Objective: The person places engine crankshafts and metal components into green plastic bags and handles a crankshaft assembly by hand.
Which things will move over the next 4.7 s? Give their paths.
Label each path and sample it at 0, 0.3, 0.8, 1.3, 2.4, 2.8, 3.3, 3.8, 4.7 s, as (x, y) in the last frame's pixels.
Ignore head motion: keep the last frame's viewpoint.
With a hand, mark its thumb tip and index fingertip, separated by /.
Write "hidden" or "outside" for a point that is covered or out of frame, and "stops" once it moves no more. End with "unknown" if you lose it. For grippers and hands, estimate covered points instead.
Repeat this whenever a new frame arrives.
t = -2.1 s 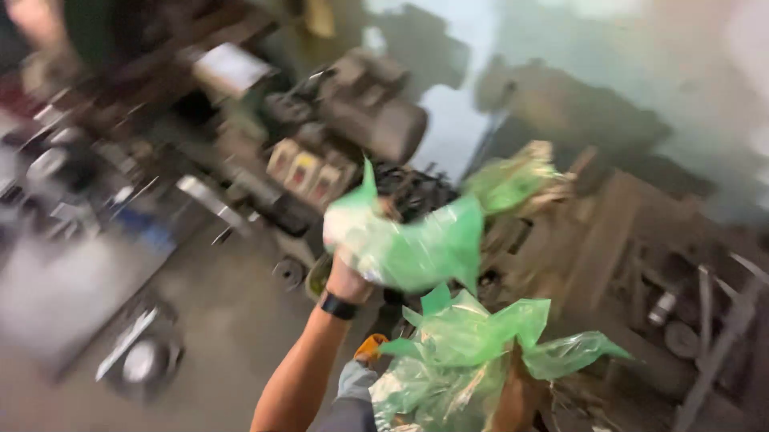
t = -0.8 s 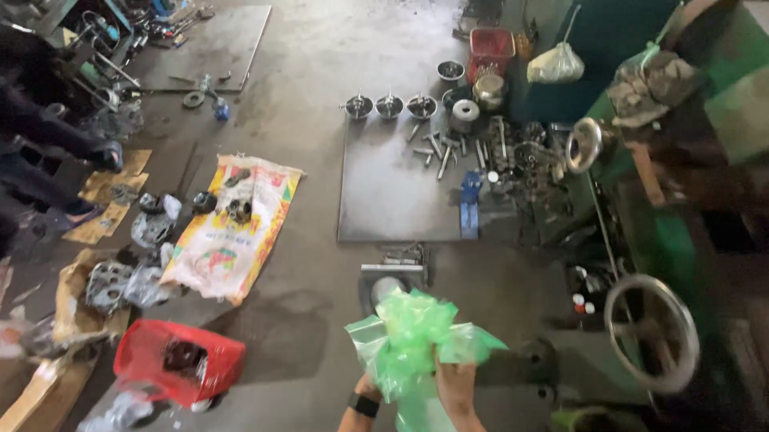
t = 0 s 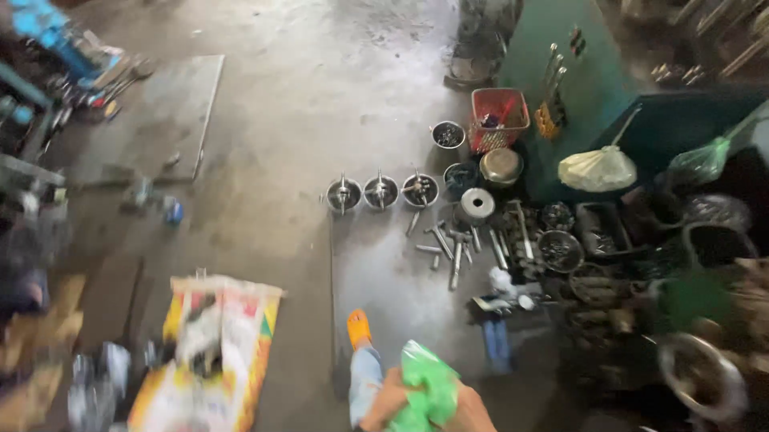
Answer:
green plastic bag: (415, 402) (398, 322) (386, 255) (384, 258) (387, 273) (383, 273) (401, 266) (405, 239) (399, 246)
bunch of green plastic bags: (433, 382) (420, 266) (483, 206) (486, 211) (495, 215) (495, 215) (471, 216) stops
left hand: (427, 394)/(433, 382) (406, 306)/(408, 299) (381, 239)/(380, 239) (387, 241)/(385, 239) (390, 254)/(388, 253) (385, 253)/(385, 252) (400, 249)/(404, 244) (375, 248)/(375, 244) (369, 257)/(369, 254)
right hand: (427, 400)/(423, 381) (426, 298)/(425, 290) (486, 216)/(495, 212) (483, 222)/(491, 218) (495, 221)/(505, 222) (501, 229)/(511, 222) (419, 253)/(416, 240) (427, 227)/(428, 227) (428, 240)/(432, 249)

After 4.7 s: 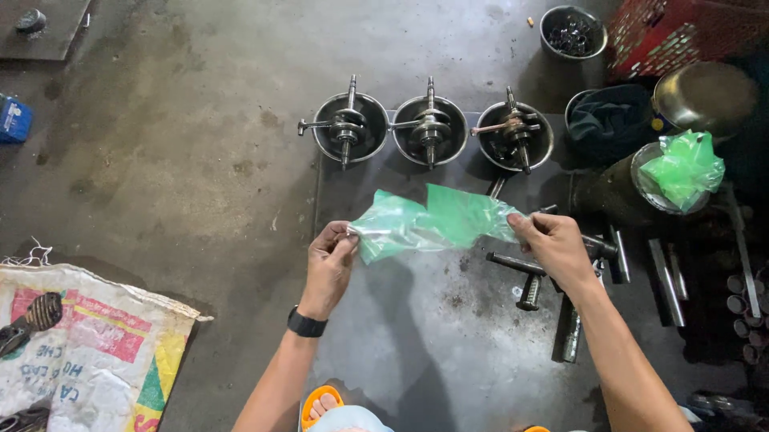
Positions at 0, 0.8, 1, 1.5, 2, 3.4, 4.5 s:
green plastic bag: (433, 222) (452, 231) (456, 220) (395, 294) (402, 279) (475, 271) (426, 250)
steel crankshaft with connecting rod: (430, 126) (430, 126) (430, 126) (430, 126) (430, 126) (424, 152) (425, 279)
left hand: (354, 238)/(355, 229) (415, 243)/(427, 243) (437, 254)/(442, 254) (399, 255)/(400, 252) (385, 282)/(376, 278) (438, 252)/(453, 256) (388, 222)/(387, 223)
right hand: (512, 217)/(517, 241) (506, 242)/(520, 221) (449, 265)/(449, 258) (419, 280)/(414, 274) (458, 281)/(455, 270) (433, 125)/(444, 122) (442, 284)/(442, 280)

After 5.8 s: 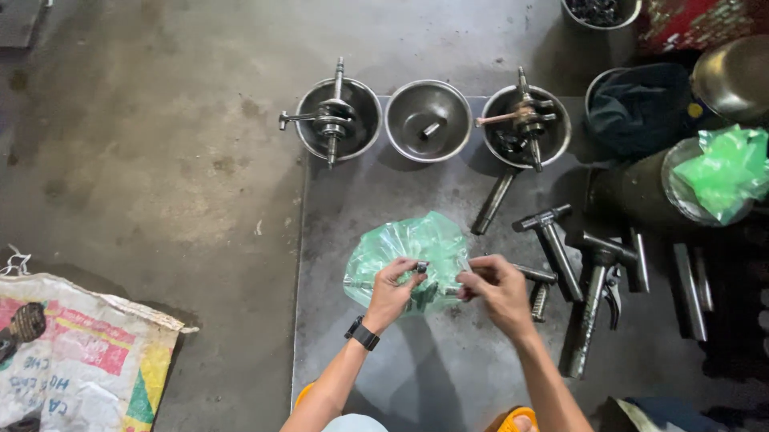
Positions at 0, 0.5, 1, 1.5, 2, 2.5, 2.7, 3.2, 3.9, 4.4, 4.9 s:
green plastic bag: (406, 252) (406, 252) (406, 252) (418, 253) (426, 271) (432, 292) (444, 301) (430, 277) (424, 287) (410, 294) (413, 291)
steel crankshaft with connecting rod: (418, 286) (422, 288) (425, 288) (430, 284) (428, 304) (428, 304) (428, 304) (428, 304) hidden hidden hidden
left hand: (425, 278)/(425, 265) (425, 279)/(428, 266) (428, 280)/(430, 268) (407, 257)/(411, 240) (380, 271)/(371, 257) (404, 333)/(401, 310) (421, 315)/(415, 270) (432, 240)/(441, 247) (424, 257)/(432, 246) (395, 373)/(406, 360) (388, 319)/(393, 267)
right hand: (470, 275)/(469, 260) (444, 272)/(441, 267) (441, 271)/(435, 266) (428, 263)/(428, 248) (451, 276)/(456, 268) (468, 316)/(505, 267) (501, 299)/(496, 272) (459, 227)/(448, 210) (447, 236)/(445, 254) (446, 234)/(445, 236) (438, 336)/(441, 268)

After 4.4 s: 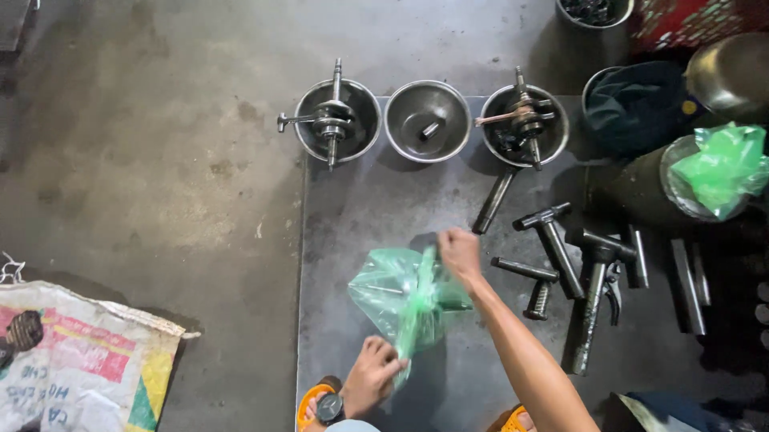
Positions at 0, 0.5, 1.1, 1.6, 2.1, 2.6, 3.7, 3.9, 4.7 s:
green plastic bag: (408, 294) (412, 291) (417, 286) (419, 276) (421, 280) (421, 273) (417, 275) (424, 275) (424, 276)
left hand: (396, 373)/(406, 360) (387, 319)/(391, 268) (392, 293)/(394, 280) (406, 315)/(409, 328) (381, 350)/(381, 361) (421, 275)/(413, 245) (424, 255)/(427, 264) (426, 277)/(417, 254) (416, 271)/(414, 243)
right hand: (443, 234)/(442, 235) (437, 335)/(439, 267) (448, 291)/(444, 274) (431, 241)/(431, 237) (463, 215)/(458, 224) (423, 270)/(420, 256) (421, 275)/(424, 253) (427, 260)/(429, 259) (424, 275)/(421, 248)

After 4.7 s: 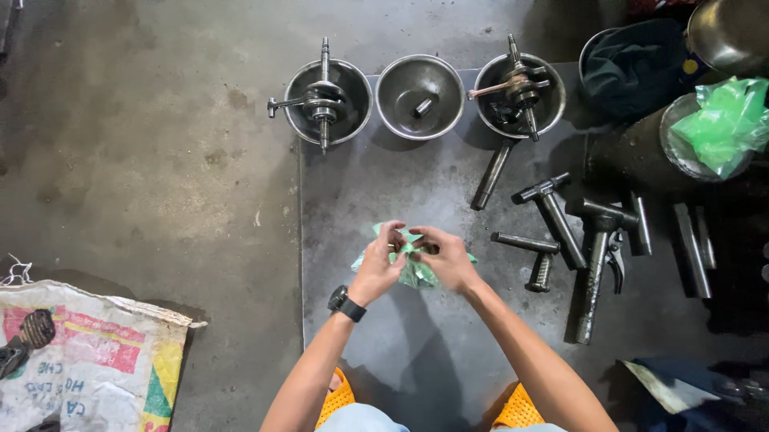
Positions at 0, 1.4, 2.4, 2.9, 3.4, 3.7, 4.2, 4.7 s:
green plastic bag: (415, 258) (408, 255) (411, 227) stops
steel crankshaft with connecting rod: (323, 101) (323, 101) (263, 72) (277, 86) (242, 132) (259, 359) (263, 411) (288, 393)
left hand: (406, 253)/(403, 225) (383, 278)/(373, 259) (337, 269)/(344, 229) (336, 275)/(345, 235) (343, 250)/(343, 216) (235, 246)/(322, 214) (242, 337)/(311, 305) (259, 328)/(325, 298)
right hand: (414, 257)/(411, 230) (414, 300)/(436, 247) (293, 105)/(283, 88) (294, 95)/(285, 85) (292, 99)/(281, 82) (279, 292)/(290, 281) (355, 239)/(362, 197) (365, 230)/(370, 206)

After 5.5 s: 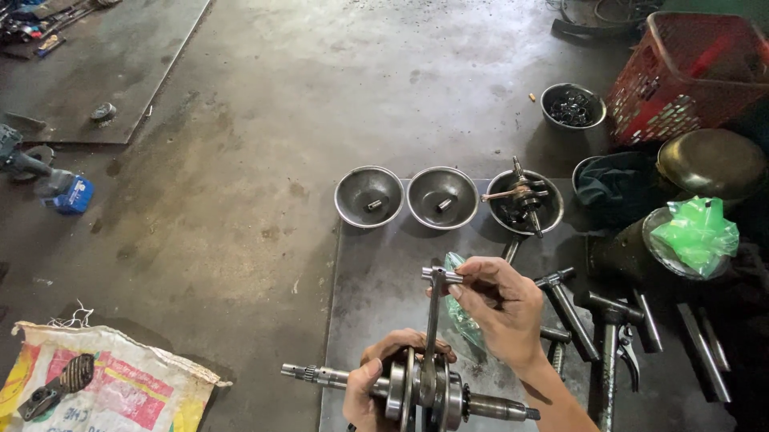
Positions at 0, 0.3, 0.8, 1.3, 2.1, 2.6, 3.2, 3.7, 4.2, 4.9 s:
bunch of green plastic bags: (697, 233) (697, 233) (697, 233) (697, 233) (697, 233) (697, 233) (697, 233) (697, 233) (706, 230) (418, 287)
steel crankshaft with connecting rod: (421, 390) (417, 391) (418, 386) (417, 381) (415, 353) (409, 284) (406, 276) (403, 274) (403, 274) hidden
left hand: (372, 365)/(420, 343) (373, 367)/(425, 350) (374, 357)/(425, 345) (373, 351)/(424, 339) (387, 336)/(424, 330) (379, 329)/(391, 326) (390, 333)/(399, 331) (395, 311)/(393, 301) (435, 318)/(438, 313) (352, 259)/(376, 249)
right hand: (454, 290)/(458, 272) (457, 294)/(463, 273) (460, 283)/(454, 282) (460, 290)/(462, 269) (431, 314)/(434, 300) (409, 283)/(416, 272) (407, 311)/(410, 302) (514, 267)/(512, 253) (691, 250)/(701, 241) (483, 345)/(480, 291)

